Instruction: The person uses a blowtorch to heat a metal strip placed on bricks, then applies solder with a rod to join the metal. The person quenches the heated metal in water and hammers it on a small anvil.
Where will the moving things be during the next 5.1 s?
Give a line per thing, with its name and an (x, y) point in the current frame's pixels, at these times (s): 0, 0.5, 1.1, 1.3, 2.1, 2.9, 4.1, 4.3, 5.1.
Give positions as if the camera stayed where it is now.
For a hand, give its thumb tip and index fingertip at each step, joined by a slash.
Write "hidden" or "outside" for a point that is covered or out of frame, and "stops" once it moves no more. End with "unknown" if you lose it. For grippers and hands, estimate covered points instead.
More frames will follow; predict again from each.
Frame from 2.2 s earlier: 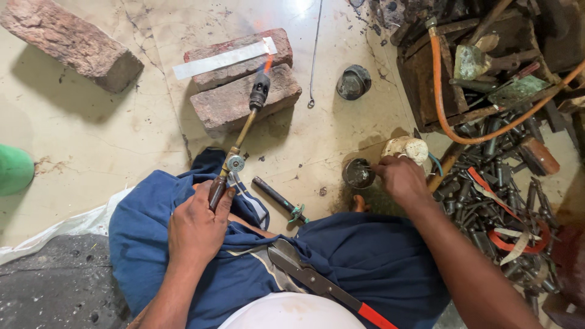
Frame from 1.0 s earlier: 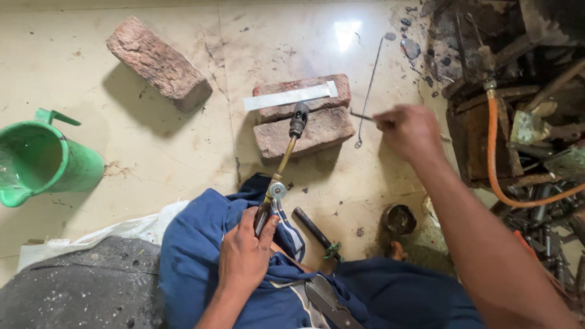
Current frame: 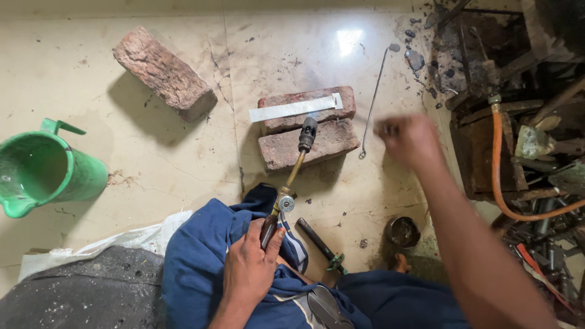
brass blowtorch with wooden handle: (287, 186) (295, 181) (314, 162) (312, 162) (313, 159) (308, 170) (304, 167) stops
long metal tweezers: (364, 174) (351, 241) hidden hidden hidden (360, 248) stops
thin metal rod with looped end: (374, 102) (374, 102) (374, 102) (374, 102) (374, 102) (373, 106) (386, 147) (392, 157) (386, 156)
left hand: (283, 229)/(269, 223) (289, 226)/(271, 219) (299, 211)/(279, 206) (294, 212)/(277, 206) (298, 211)/(277, 199) (299, 212)/(286, 208) (294, 208)/(284, 207) (295, 209)/(285, 209) (292, 210)/(281, 210)
right hand: (377, 137)/(377, 130) (345, 221)/(347, 202) (300, 160)/(310, 171) (298, 163)/(308, 170) (298, 165)/(307, 165) (363, 161)/(364, 146) (390, 172)/(389, 169) (403, 186)/(402, 173) (399, 176)/(393, 163)

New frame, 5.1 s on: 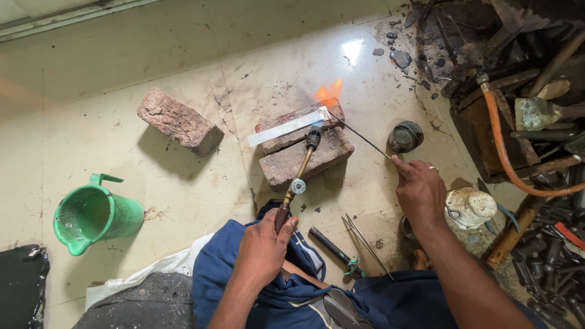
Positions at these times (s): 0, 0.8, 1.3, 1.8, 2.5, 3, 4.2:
thin metal rod with looped end: (384, 154) (385, 154) (390, 153) (293, 133) (285, 153) (284, 152) (385, 153)
right hand: (401, 171)/(392, 159) (400, 170)/(393, 159) (403, 169)/(395, 158) (297, 199)/(300, 176) (291, 197)/(291, 175) (295, 195)/(292, 176) (400, 168)/(393, 157)

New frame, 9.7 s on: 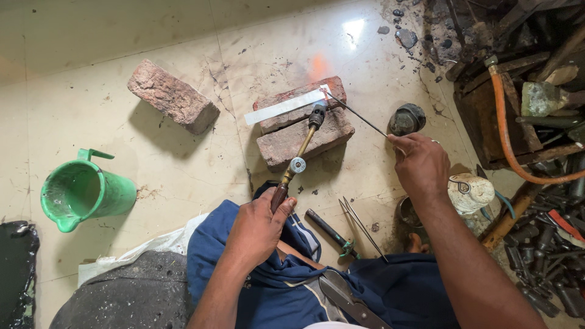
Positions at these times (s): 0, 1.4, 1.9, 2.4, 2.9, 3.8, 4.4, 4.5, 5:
brass blowtorch with wooden handle: (298, 158) (293, 156) (294, 156) (295, 157) (295, 157) (248, 174) (232, 173) (243, 169) (277, 158)
thin metal rod with looped end: (385, 135) (395, 145) (398, 141) (397, 143) (397, 144) (401, 146) (398, 146) stops
left hand: (293, 198)/(283, 206) (286, 200)/(277, 207) (288, 199)/(279, 206) (289, 200)/(279, 206) (288, 200)/(280, 204) (240, 221)/(229, 219) (227, 219)/(214, 222) (236, 215)/(226, 220) (267, 202)/(253, 216)
right hand: (397, 148)/(391, 138) (411, 174)/(405, 157) (412, 173)/(408, 153) (409, 172)/(404, 154) stops

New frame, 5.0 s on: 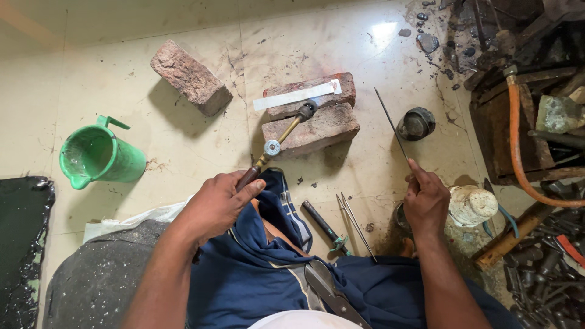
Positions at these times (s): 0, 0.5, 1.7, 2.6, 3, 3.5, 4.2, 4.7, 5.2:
thin metal rod with looped end: (403, 149) (403, 149) (403, 150) (373, 142) (374, 142) (363, 147) (358, 145) (354, 148) (352, 148)
left hand: (262, 183)/(249, 196) (269, 181)/(253, 195) (270, 182)/(257, 192) (270, 181)/(261, 186) (269, 182)/(260, 186) (267, 182)/(259, 181) (263, 181)/(257, 181) (260, 180)/(254, 180) (258, 180)/(252, 179)
right hand: (415, 179)/(410, 161) (416, 179)/(411, 161) (416, 180)/(410, 161) (383, 168)/(378, 147) (381, 171)/(377, 147) (372, 173)/(366, 151) (367, 173)/(362, 149) (360, 174)/(354, 153) (359, 172)/(353, 154)

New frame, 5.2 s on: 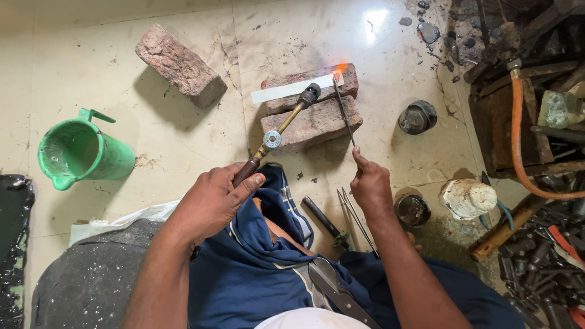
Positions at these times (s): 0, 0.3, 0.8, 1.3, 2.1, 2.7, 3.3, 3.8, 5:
brass blowtorch with wooden handle: (278, 133) (278, 133) (284, 135) (287, 138) (289, 141) (286, 139) stops
thin metal rod with looped end: (353, 142) (356, 141) (372, 134) (380, 137) (381, 138) (380, 137) (380, 135) (382, 132) (387, 128)
left hand: (262, 179)/(254, 177) (263, 177)/(253, 172) (265, 180)/(257, 180) (268, 181)/(261, 181) (270, 184)/(261, 187) (267, 183)/(261, 181) stops
right hand: (359, 166)/(353, 148) (363, 167)/(357, 145) (381, 162)/(375, 139) (390, 158)/(384, 143) (391, 157)/(384, 142) (389, 157)/(383, 141) (390, 155)/(384, 142) (392, 151)/(385, 138) (401, 146)/(389, 133)

